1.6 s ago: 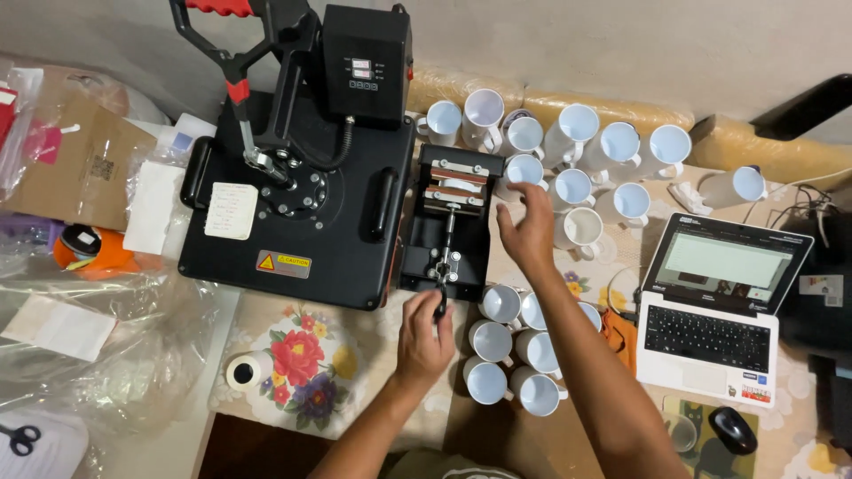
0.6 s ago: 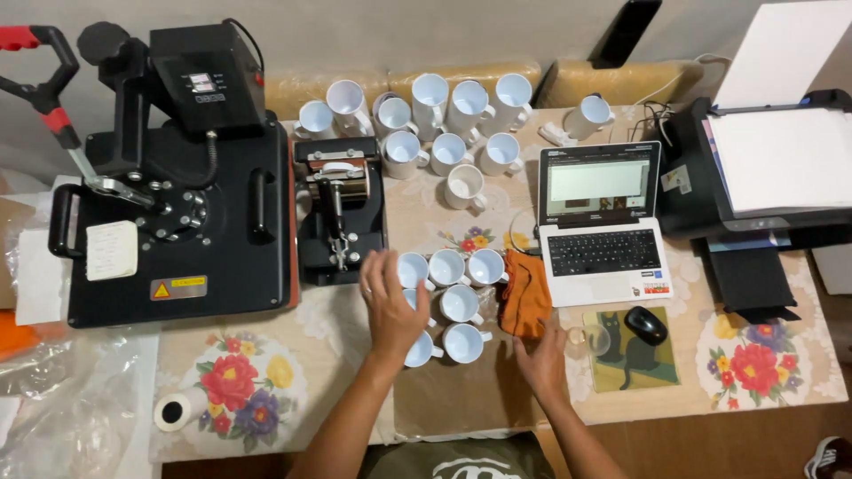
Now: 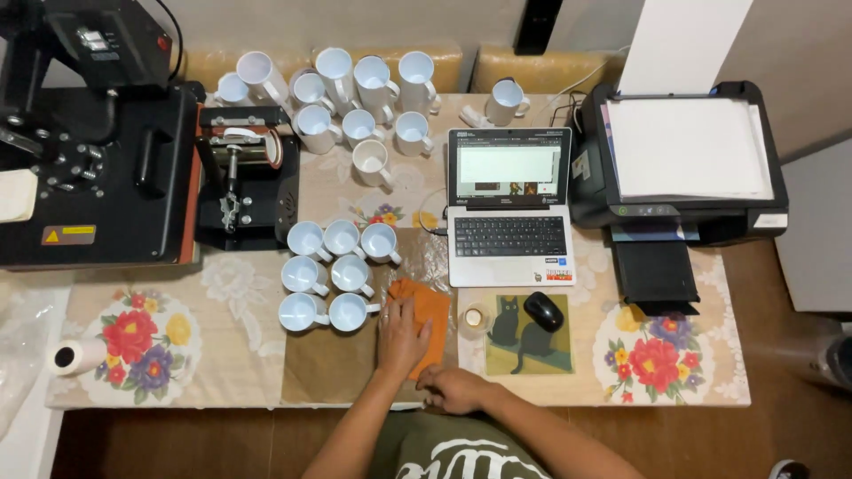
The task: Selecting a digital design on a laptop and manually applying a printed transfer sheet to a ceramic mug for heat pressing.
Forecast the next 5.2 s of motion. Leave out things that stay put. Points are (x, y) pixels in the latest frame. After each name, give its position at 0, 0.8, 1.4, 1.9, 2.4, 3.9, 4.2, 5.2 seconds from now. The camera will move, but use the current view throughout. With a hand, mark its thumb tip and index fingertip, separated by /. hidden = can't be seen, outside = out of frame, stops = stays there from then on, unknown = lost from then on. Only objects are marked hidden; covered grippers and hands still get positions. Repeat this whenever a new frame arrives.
black computer mouse: (543, 311) (560, 315) (561, 318) (563, 318) (557, 320) stops
left hand: (428, 320)/(414, 295) (449, 321)/(431, 298) (452, 314)/(447, 284) (454, 309)/(446, 282) (452, 305)/(446, 286) (461, 291)/(450, 278) (476, 263)/(470, 236) (500, 253)/(483, 227)
right hand: (431, 394)/(419, 384) (556, 328)/(558, 296) (554, 329)/(555, 301) (555, 329)/(557, 302) (551, 331)/(562, 298) (551, 329)/(553, 300) (551, 329)/(553, 300) (550, 329)/(544, 304)

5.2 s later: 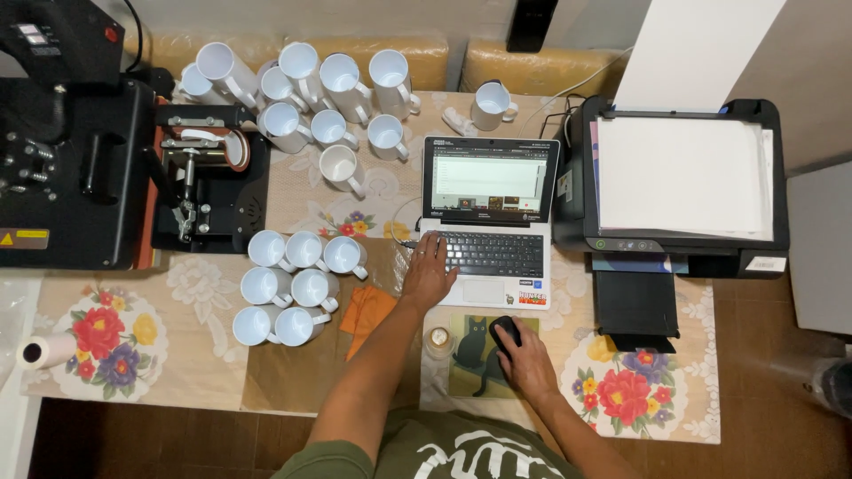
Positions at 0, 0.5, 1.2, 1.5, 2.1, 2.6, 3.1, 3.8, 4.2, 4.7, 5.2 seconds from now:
left hand: (457, 266)/(444, 237) (460, 265)/(445, 234) (463, 268)/(461, 249) (464, 269)/(463, 252) (464, 276)/(460, 260) (464, 280)/(460, 262) (465, 280)/(460, 263) (469, 268)/(464, 249) (465, 268)/(461, 248) stops
right hand: (500, 350)/(496, 325) (500, 351)/(495, 327) (491, 343)/(498, 315) (485, 313)/(496, 286) (476, 296)/(489, 263) (482, 288)/(496, 262) (474, 291)/(486, 261) (493, 284)/(512, 257) (496, 282)/(519, 258) (500, 282)/(522, 259) (506, 287)/(525, 268)

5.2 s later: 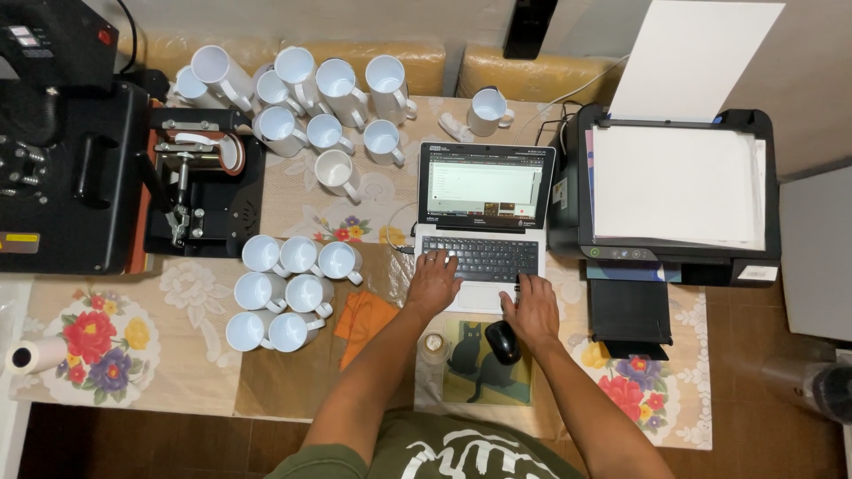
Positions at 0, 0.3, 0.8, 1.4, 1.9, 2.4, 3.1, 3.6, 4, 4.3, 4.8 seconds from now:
left hand: (462, 279)/(455, 259) (461, 280)/(454, 261) (435, 280)/(427, 264) (431, 304)/(417, 274) (426, 308)/(414, 271) stops
right hand: (502, 294)/(521, 274) (504, 294)/(523, 271) (494, 317)/(509, 288) (494, 357)/(500, 328) stops

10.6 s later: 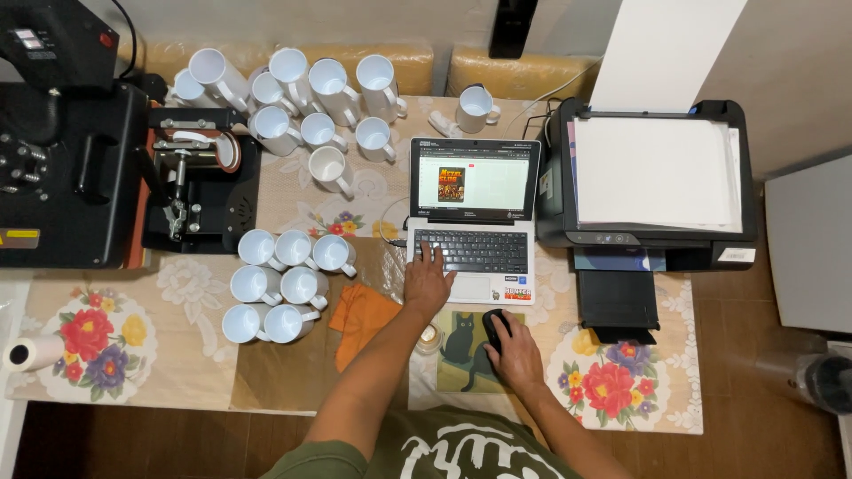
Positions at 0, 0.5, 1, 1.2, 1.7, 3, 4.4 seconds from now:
left hand: (456, 271)/(437, 251) (456, 269)/(436, 248) (457, 268)/(436, 248) (457, 268)/(435, 247) (457, 269)/(435, 248) (457, 266)/(432, 241) (433, 292)/(420, 243)

